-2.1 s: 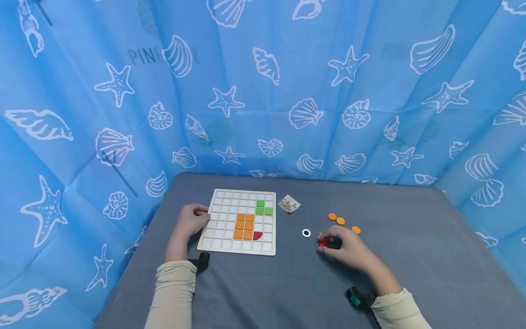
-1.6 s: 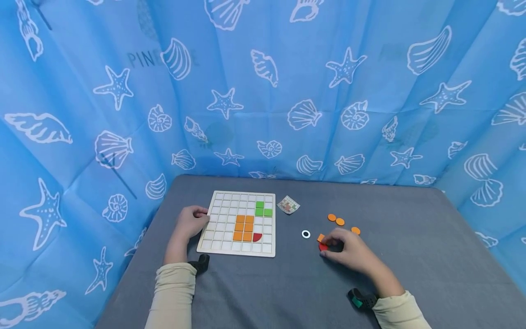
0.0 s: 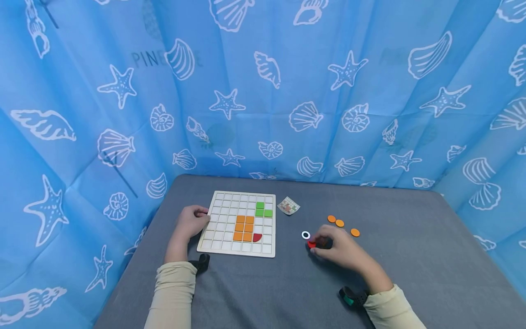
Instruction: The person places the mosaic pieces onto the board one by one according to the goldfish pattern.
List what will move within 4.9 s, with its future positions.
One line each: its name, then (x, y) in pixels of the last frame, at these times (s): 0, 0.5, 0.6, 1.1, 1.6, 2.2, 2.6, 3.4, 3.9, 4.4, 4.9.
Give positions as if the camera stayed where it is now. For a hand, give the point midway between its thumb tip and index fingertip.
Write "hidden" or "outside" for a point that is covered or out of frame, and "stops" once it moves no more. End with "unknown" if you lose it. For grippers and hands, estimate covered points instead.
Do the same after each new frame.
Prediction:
red quarter-circle tile: (311, 245) (261, 234) (251, 233) (229, 233) stops
right hand: (315, 248) (267, 236) (257, 235) (234, 236) (234, 237) (232, 237) (233, 235) (291, 227) (310, 231) (310, 235) (311, 236)

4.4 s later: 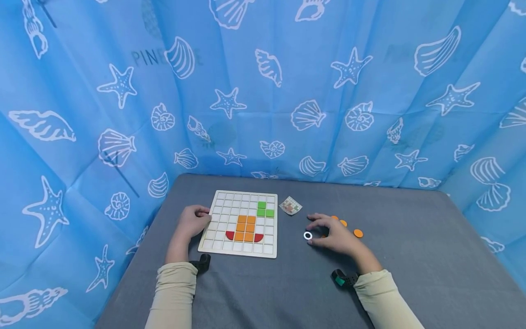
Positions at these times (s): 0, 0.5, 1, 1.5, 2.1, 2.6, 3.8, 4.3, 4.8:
black and white eye tile: (308, 235) (308, 235) (307, 235) (294, 226) (242, 223) (232, 225) stops
right hand: (312, 236) (313, 236) (312, 236) (298, 228) (246, 225) (236, 226) (274, 221) (327, 227) (330, 242)

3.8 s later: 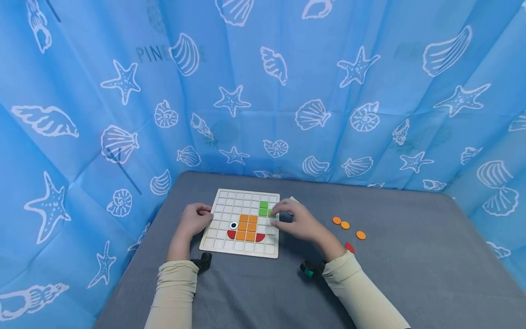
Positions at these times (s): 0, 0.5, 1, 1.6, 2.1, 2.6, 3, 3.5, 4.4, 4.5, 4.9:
orange square tile: (327, 242) (327, 242) (327, 242) (327, 242) (327, 241) (321, 238) (298, 225) (254, 214) (237, 216) stops
right hand: (276, 220) (330, 228) (333, 243) (333, 245) (333, 244) (328, 240) (304, 228) (260, 217) (242, 218) stops

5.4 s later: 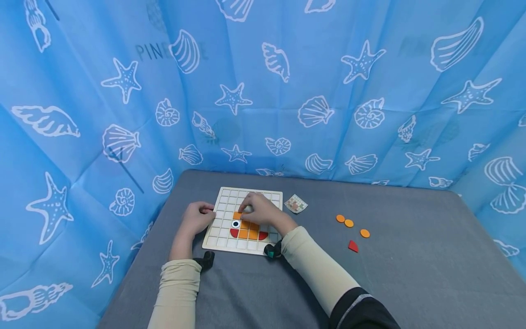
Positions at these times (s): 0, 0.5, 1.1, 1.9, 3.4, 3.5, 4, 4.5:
red quarter-circle tile: (353, 247) (353, 247) hidden hidden (352, 245) (350, 244) (330, 231) (287, 214)
right hand: (245, 215) (247, 215) (291, 212) (343, 237) (354, 247) (353, 246) (334, 232) (291, 215)

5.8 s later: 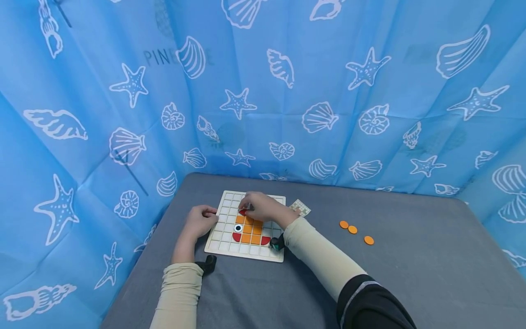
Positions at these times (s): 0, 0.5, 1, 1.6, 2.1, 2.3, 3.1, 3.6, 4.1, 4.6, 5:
right hand: (247, 212) (245, 214) (244, 213) (245, 214) (262, 205) (277, 203) (349, 217) (374, 238) (376, 242) (374, 242) (365, 239)

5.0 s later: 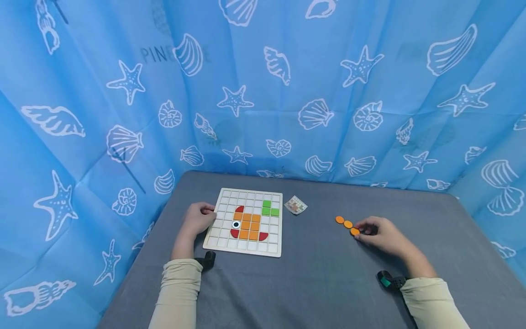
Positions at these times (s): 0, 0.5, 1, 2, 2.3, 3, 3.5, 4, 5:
orange round tile: (355, 231) (318, 220) (260, 221) (223, 231) stops
right hand: (360, 233) (325, 223) (265, 223) (228, 233) (229, 233) (229, 233) (234, 227) (286, 212) (353, 217)

